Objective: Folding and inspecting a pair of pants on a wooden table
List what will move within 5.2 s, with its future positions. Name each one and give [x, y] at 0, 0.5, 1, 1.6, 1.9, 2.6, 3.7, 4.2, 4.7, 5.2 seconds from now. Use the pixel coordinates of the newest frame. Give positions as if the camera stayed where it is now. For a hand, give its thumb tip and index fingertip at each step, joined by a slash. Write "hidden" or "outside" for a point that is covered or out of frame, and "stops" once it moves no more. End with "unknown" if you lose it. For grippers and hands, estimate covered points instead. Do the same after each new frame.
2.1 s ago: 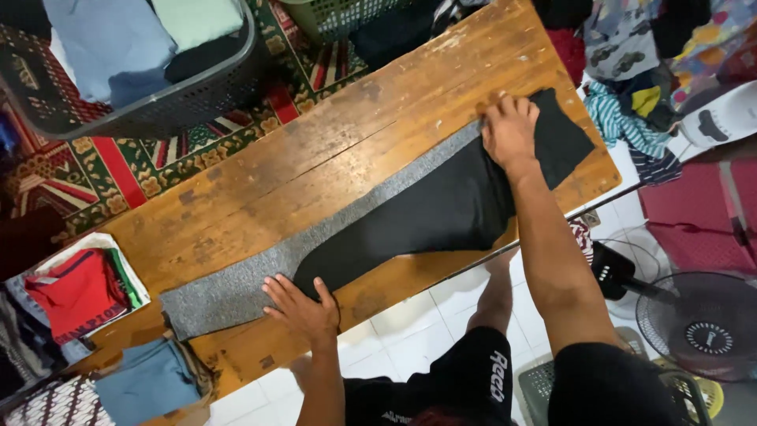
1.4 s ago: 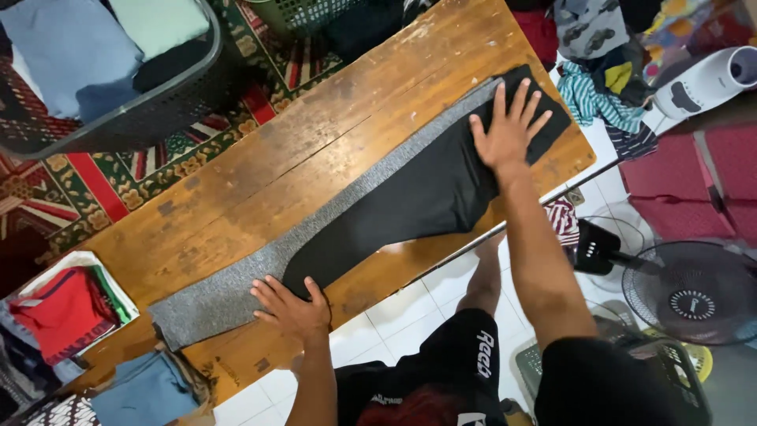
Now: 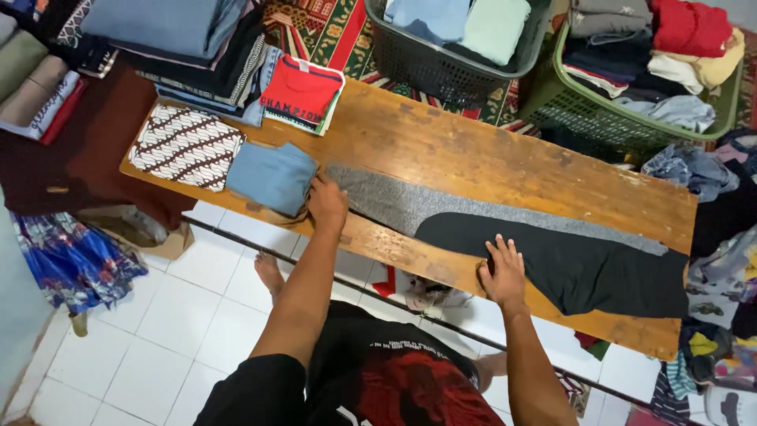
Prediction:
black and grey leggings: [509, 246] [514, 249] [511, 248] [505, 247] [503, 245] [504, 245] [522, 246] [522, 250] [519, 251] [526, 246]
left hand: [344, 192]/[321, 178] [335, 184]/[330, 170] [388, 207]/[380, 164] [378, 224]/[369, 199] [374, 222]/[371, 206] [372, 209]/[360, 199] [443, 198]/[427, 182] [458, 244]/[463, 227] [452, 241]/[447, 218] [468, 248]/[456, 204]
right hand: [482, 264]/[486, 243] [442, 247]/[440, 232] [385, 183]/[384, 176] [454, 210]/[465, 209] [448, 225]/[465, 209] [437, 243]/[444, 219] [475, 226]/[480, 209] [505, 220]/[510, 217] [523, 238]/[534, 225] [491, 242]/[523, 216]

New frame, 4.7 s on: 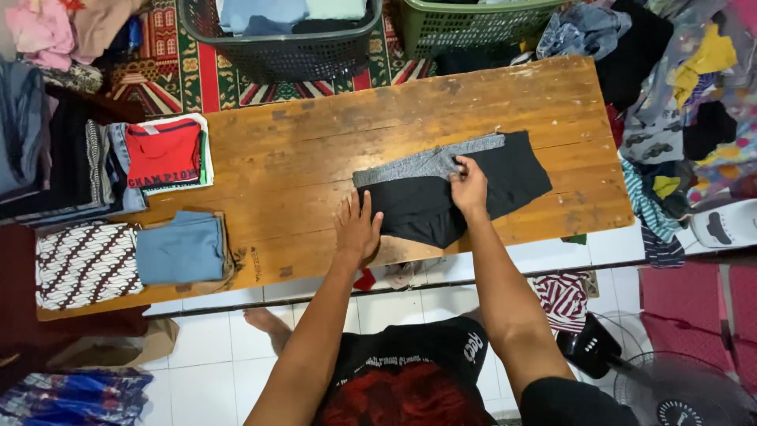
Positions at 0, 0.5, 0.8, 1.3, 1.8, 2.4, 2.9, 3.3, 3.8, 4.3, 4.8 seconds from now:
black and grey leggings: [452, 189] [453, 182] [455, 181] [452, 186] [442, 183] [419, 198] [399, 202] [395, 200] [395, 203] [409, 195] [408, 198]
left hand: [381, 215]/[368, 194] [399, 213]/[370, 176] [401, 222]/[366, 175] [372, 228]/[370, 230] [371, 222]/[360, 220] [336, 218]/[331, 218] [318, 223]/[308, 224] [320, 222]/[309, 218] [366, 197]/[345, 175] [384, 212]/[379, 190] [400, 215]/[380, 183]
right hand: [453, 173]/[457, 156] [420, 195]/[441, 153] [421, 191]/[433, 159] [364, 194]/[370, 179] [364, 188]/[374, 180] [330, 240]/[339, 213] [356, 216]/[360, 197] [371, 219]/[379, 197] [370, 183]/[359, 185] [436, 175]/[440, 170] [426, 192]/[435, 165]

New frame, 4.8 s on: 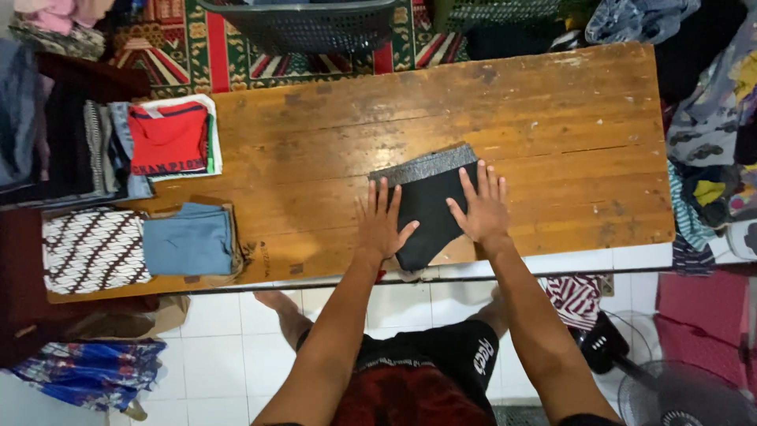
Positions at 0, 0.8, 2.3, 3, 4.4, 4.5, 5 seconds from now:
black and grey leggings: [428, 201] [437, 173] [426, 170] [422, 158] [423, 195] [422, 211] [416, 253]
left hand: [419, 220]/[400, 182] [458, 285]/[450, 257] [385, 195]/[381, 180] [406, 176]/[380, 133] [388, 203]/[370, 194] [386, 217]/[366, 208] [393, 251]/[373, 241]
right hand: [449, 196]/[461, 166] [422, 211]/[421, 193] [459, 214]/[460, 195] [431, 190]/[445, 160] [453, 206]/[461, 203] [449, 218]/[456, 213] [433, 259]/[442, 249]

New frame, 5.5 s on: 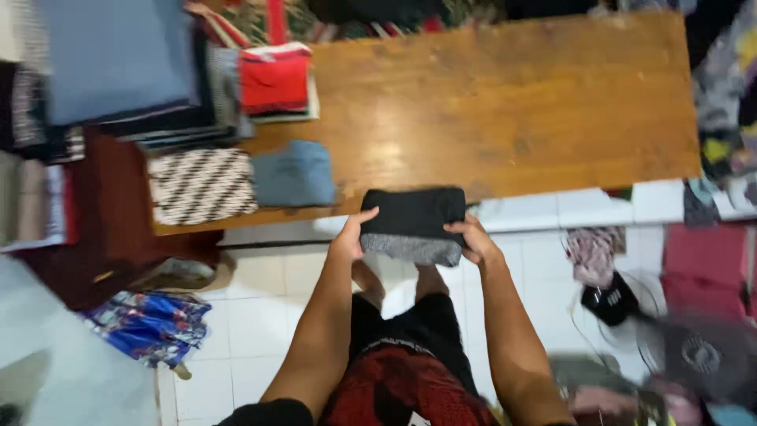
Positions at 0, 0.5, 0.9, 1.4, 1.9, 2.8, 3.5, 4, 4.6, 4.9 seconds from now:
black and grey leggings: [412, 225] [304, 192] [173, 149] [115, 32] [115, 44] [101, 40] [104, 34] [108, 43] [120, 51] [124, 53]
left hand: [385, 208]/[387, 218] [260, 205]/[273, 200] [118, 161]/[115, 140] [66, 56]/[42, 27] [46, 70]/[22, 46] [80, 53]/[67, 20] [95, 49]/[72, 6] [68, 43]/[48, 9] [43, 78]/[82, 88] [56, 84]/[82, 94]
right hand: [442, 227]/[446, 211] [336, 192]/[331, 165] [208, 150]/[201, 104] [146, 43]/outside [177, 56]/[182, 17] [111, 41]/[116, 8] [107, 48]/[127, 6] [134, 53]/[149, 11] [154, 56]/[181, 58] [161, 50]/[189, 63]

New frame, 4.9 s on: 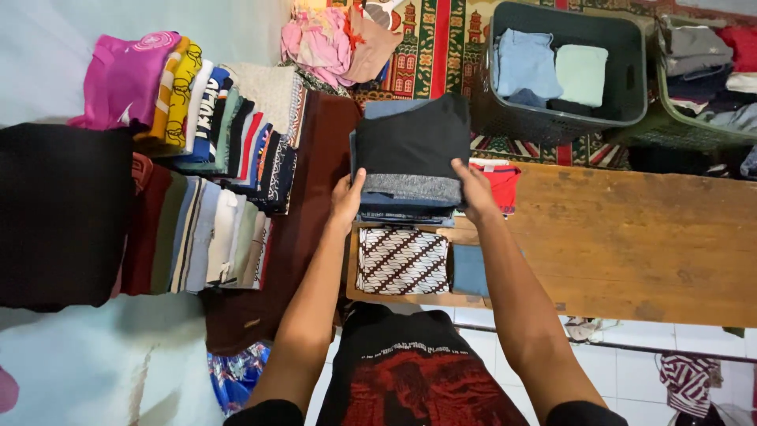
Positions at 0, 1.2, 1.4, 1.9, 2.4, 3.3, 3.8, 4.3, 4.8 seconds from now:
left hand: [364, 168]/[358, 173] [430, 301]/[427, 295] [462, 319]/[460, 314] [607, 379]/[599, 367] [692, 363]/[689, 360] outside outside outside outside
right hand: [451, 156]/[452, 164] [522, 340]/[528, 333] [554, 369]/[559, 361] outside outside outside outside outside outside

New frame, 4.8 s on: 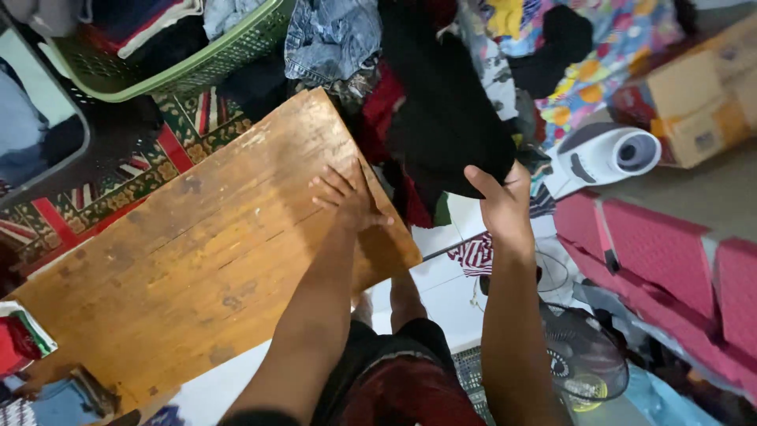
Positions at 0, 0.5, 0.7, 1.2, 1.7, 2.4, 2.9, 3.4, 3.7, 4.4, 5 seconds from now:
black jeans with white stitching: [447, 112] [446, 244] [358, 278] [262, 305] [279, 287] [288, 280] [258, 345] [277, 314] [280, 297] [224, 369] outside
left hand: [394, 226]/[354, 162] [429, 264]/[422, 234] [385, 273]/[393, 270] [246, 337]/[273, 315] [217, 380]/[256, 349] [239, 394]/[245, 382] [246, 423]/outside [160, 422]/[140, 417] [150, 409]/[135, 400] [213, 399]/[186, 398] outside
right hand: [465, 168]/[475, 149] [481, 380]/[481, 352] outside/[227, 420] [298, 370]/[313, 325] [309, 315]/[312, 299] [293, 318]/[272, 303] outside [290, 401]/[279, 346] [291, 382]/[272, 339] [233, 420]/[215, 413] outside

